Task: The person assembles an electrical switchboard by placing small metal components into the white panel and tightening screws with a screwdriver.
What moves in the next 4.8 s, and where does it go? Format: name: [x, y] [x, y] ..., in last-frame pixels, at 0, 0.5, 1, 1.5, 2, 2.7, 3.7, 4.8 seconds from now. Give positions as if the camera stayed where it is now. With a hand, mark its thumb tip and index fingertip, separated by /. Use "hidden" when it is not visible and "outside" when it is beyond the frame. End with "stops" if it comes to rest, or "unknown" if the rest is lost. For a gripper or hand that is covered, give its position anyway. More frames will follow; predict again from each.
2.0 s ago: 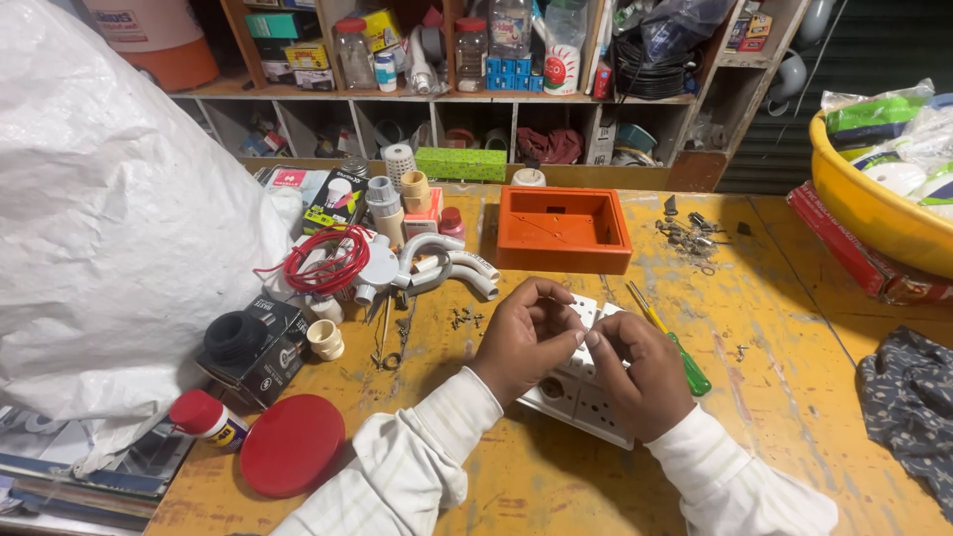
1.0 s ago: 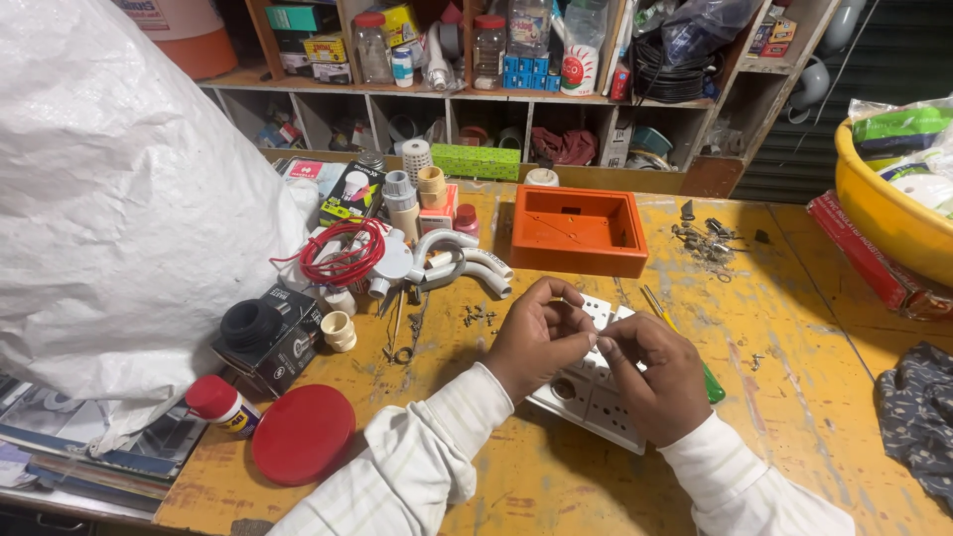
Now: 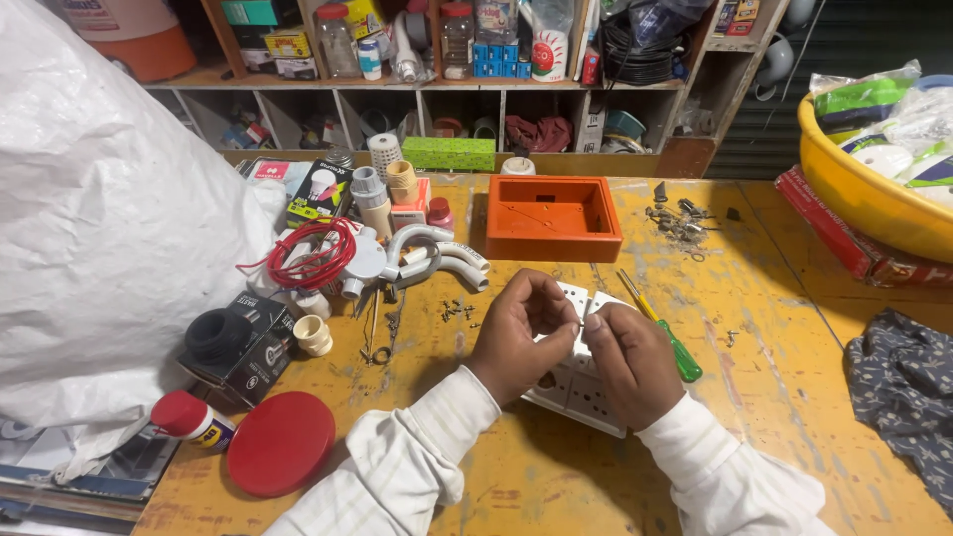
white switchboard panel: [573, 363] [573, 363] [573, 363] [577, 359] [577, 344] [575, 299] [563, 297] [569, 305]
green-handled screwdriver with yellow shaft: [664, 329] [664, 329] [664, 329] [664, 329] [664, 329] [664, 329] [647, 382] [620, 358]
left hand: [576, 328]/[560, 300] [577, 329]/[561, 301] [456, 285]/[458, 268] [532, 342]/[509, 342] [548, 329]/[550, 316] [558, 339]/[561, 302] [547, 325]/[544, 302] [548, 329]/[549, 299]
right hand: [593, 325]/[592, 338] [592, 326]/[591, 338] [653, 281]/[654, 310] [640, 313]/[648, 321] [617, 343]/[627, 335] [589, 345]/[589, 327] [651, 397]/[652, 380] [649, 392]/[629, 374]

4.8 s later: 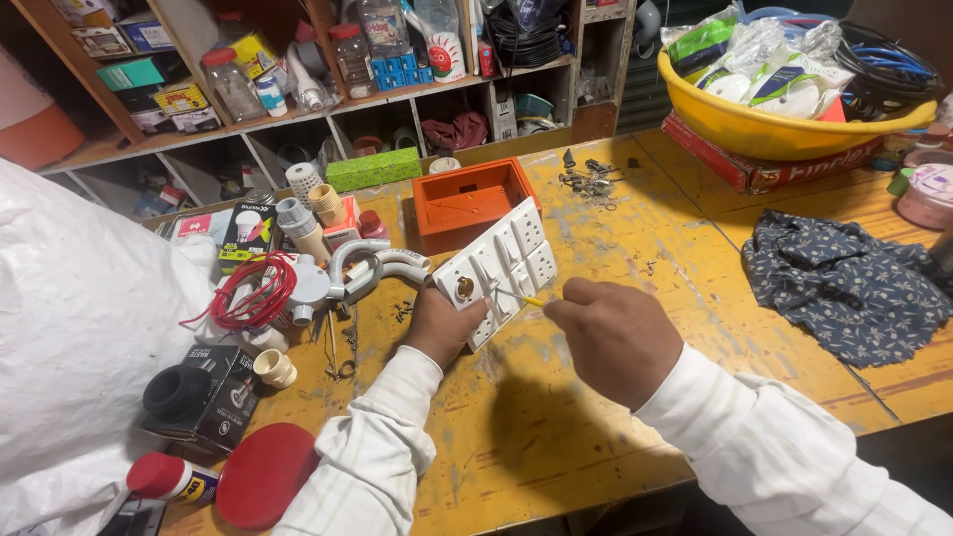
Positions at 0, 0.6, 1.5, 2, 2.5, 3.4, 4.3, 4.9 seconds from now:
green-handled screwdriver with yellow shaft: [542, 305] [547, 303] [542, 301] [548, 321] [555, 318] [565, 309] stops
right hand: [571, 326]/[553, 316] [557, 320]/[558, 288] [558, 315]/[567, 290] [572, 340]/[580, 322] [579, 341]/[589, 317] [579, 334]/[584, 306] [583, 335]/[592, 309] [585, 334]/[595, 313]

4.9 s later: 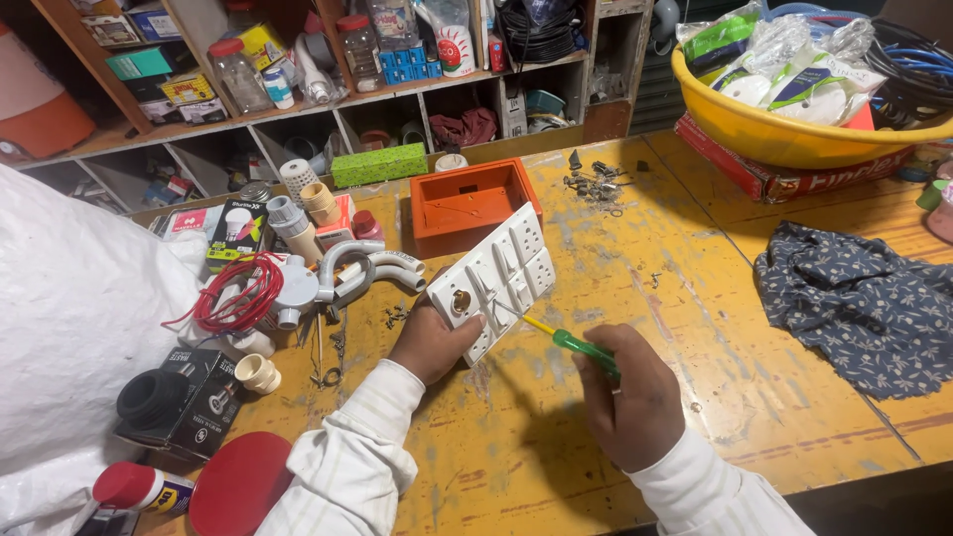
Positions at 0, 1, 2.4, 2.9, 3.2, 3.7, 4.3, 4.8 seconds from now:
right hand: [579, 359]/[589, 338] [584, 356]/[594, 341] [579, 367]/[586, 344] [578, 363]/[588, 343] [590, 364]/[598, 355] [584, 368]/[593, 357] [582, 359]/[588, 355] [581, 370]/[580, 368]

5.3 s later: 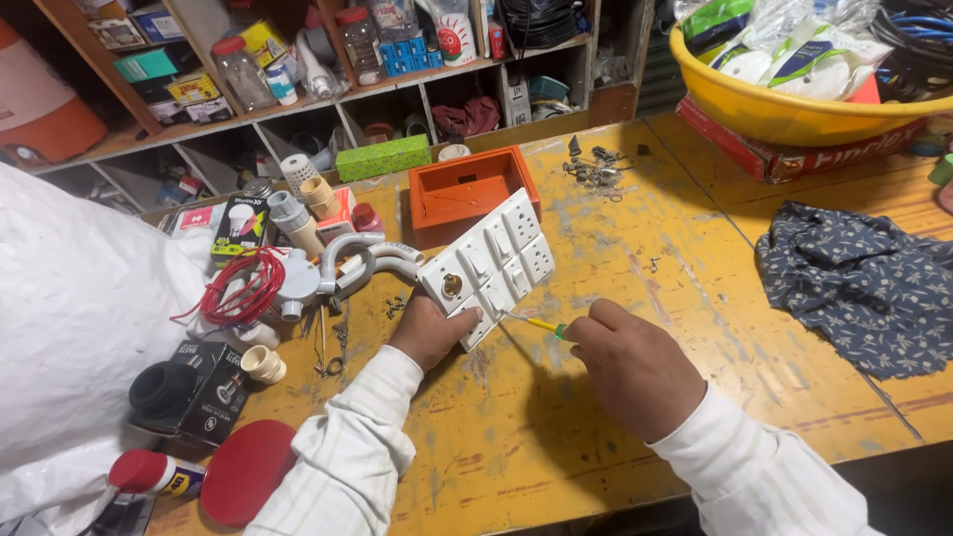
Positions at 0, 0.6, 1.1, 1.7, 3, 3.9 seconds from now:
white switchboard panel: [487, 268] [488, 263] [483, 273] [481, 270] [464, 269] [468, 269]
green-handled screwdriver with yellow shaft: [561, 331] [557, 329] [545, 330] [544, 327] [520, 279] [522, 286]
left hand: [477, 312]/[471, 282] [480, 309]/[476, 276] [478, 301]/[477, 281] [468, 273]/[478, 276] [437, 266]/[465, 259] [442, 265]/[467, 259]
right hand: [576, 352]/[576, 341] [564, 337]/[567, 334] [551, 344]/[551, 330] [555, 342]/[552, 330] [521, 301]/[521, 265] [538, 303]/[533, 278]

